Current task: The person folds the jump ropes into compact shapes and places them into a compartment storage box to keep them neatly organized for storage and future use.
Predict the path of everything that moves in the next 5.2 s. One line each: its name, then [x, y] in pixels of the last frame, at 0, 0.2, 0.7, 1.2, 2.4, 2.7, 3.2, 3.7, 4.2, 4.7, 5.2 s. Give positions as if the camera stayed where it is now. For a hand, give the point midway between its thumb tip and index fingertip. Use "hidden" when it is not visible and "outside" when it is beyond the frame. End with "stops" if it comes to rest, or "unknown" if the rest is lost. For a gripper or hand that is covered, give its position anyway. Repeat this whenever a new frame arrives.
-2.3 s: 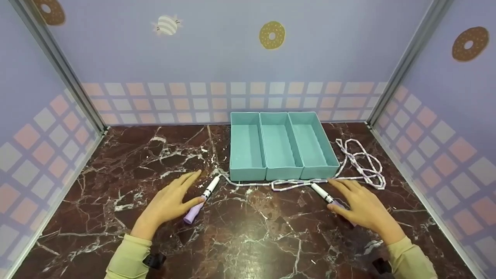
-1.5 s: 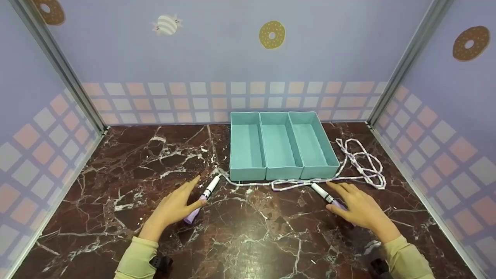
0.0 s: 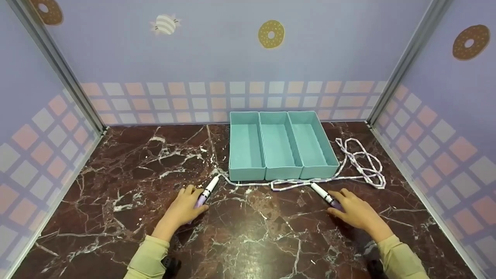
jump rope with purple and white handles: [290, 182] [290, 182] [290, 183] [290, 183] [287, 182] [285, 183] [282, 183] [279, 187] [272, 191] [267, 192] [262, 193]
left hand: [203, 195] [203, 195] [204, 194] [203, 192] [217, 192] [223, 192] [232, 193] [240, 194] [251, 195] stops
right hand: [325, 197] [326, 198] [326, 198] [328, 199] [318, 206] [309, 205] [293, 200] [276, 195] [268, 194] [263, 194] [258, 194]

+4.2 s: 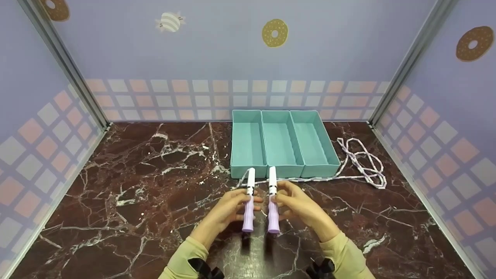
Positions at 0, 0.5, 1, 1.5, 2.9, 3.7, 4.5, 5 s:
jump rope with purple and white handles: [273, 188] [268, 189] [263, 190] [258, 190] [248, 190] [245, 189] [248, 182] [255, 176]
left hand: [252, 192] [256, 192] [256, 192] [257, 192] [252, 194] [247, 195] [252, 187] [258, 182]
right hand: [269, 191] [264, 192] [259, 191] [261, 188] [264, 185] [278, 173] [277, 170] [263, 176]

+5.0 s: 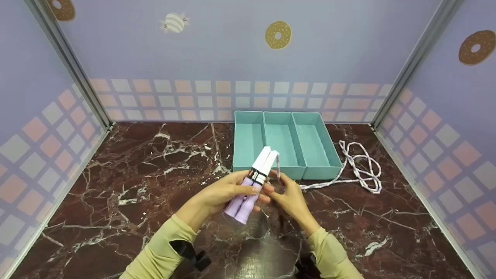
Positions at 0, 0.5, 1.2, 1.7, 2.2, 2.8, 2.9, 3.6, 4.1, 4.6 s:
jump rope with purple and white handles: [257, 177] [252, 174] [237, 174] [232, 173] [228, 172] [223, 171] [222, 171] [220, 169] [216, 167] [222, 169]
left hand: [261, 183] [255, 179] [239, 178] [234, 175] [231, 174] [225, 173] [224, 173] [222, 170] [217, 168] [223, 172]
right hand: [265, 177] [269, 181] [282, 181] [286, 181] stops

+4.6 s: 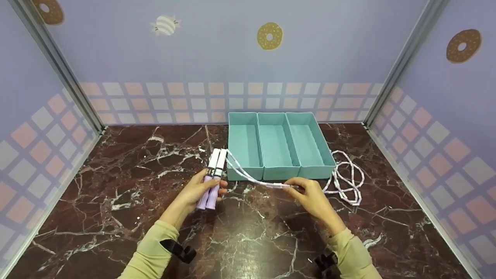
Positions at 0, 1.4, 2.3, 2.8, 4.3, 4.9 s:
jump rope with purple and white handles: [215, 172] [245, 194] [255, 207] [257, 210] stops
left hand: [217, 174] [243, 197] [253, 211] [256, 214] [254, 217] [254, 213]
right hand: [280, 184] [256, 186] [248, 182] [247, 177] [254, 178] [257, 177]

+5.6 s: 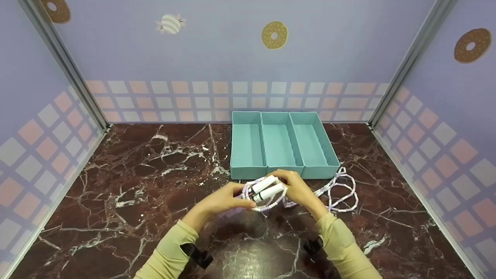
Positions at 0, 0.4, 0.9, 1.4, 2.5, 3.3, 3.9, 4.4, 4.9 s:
jump rope with purple and white handles: [258, 195] [258, 192] [256, 187] [256, 183] [253, 176] stops
left hand: [254, 199] [252, 198] [250, 194] [248, 190] [243, 168] [245, 169] [248, 175] stops
right hand: [264, 180] [267, 182] [265, 174] [265, 174] [261, 178] [261, 184] [261, 186] [261, 189] [259, 193]

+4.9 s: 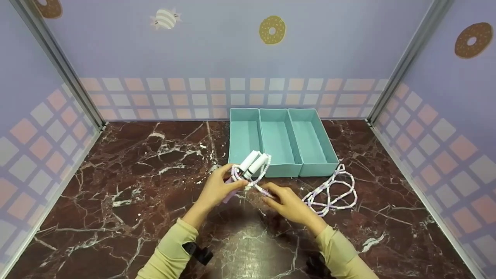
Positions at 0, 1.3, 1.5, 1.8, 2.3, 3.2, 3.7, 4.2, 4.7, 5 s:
jump rope with purple and white handles: [250, 174] [248, 176] [249, 178] [252, 181] [252, 183] [252, 189] [255, 193] [258, 199] [262, 205] [263, 208]
left hand: [243, 172] [242, 177] [243, 180] [245, 184] [244, 186] [243, 191] [247, 193] [251, 201] [254, 207] [255, 208]
right hand: [258, 192] [261, 204] [263, 205] [265, 208] [268, 215] [276, 218] [271, 208] [269, 201] [265, 197] [266, 196]

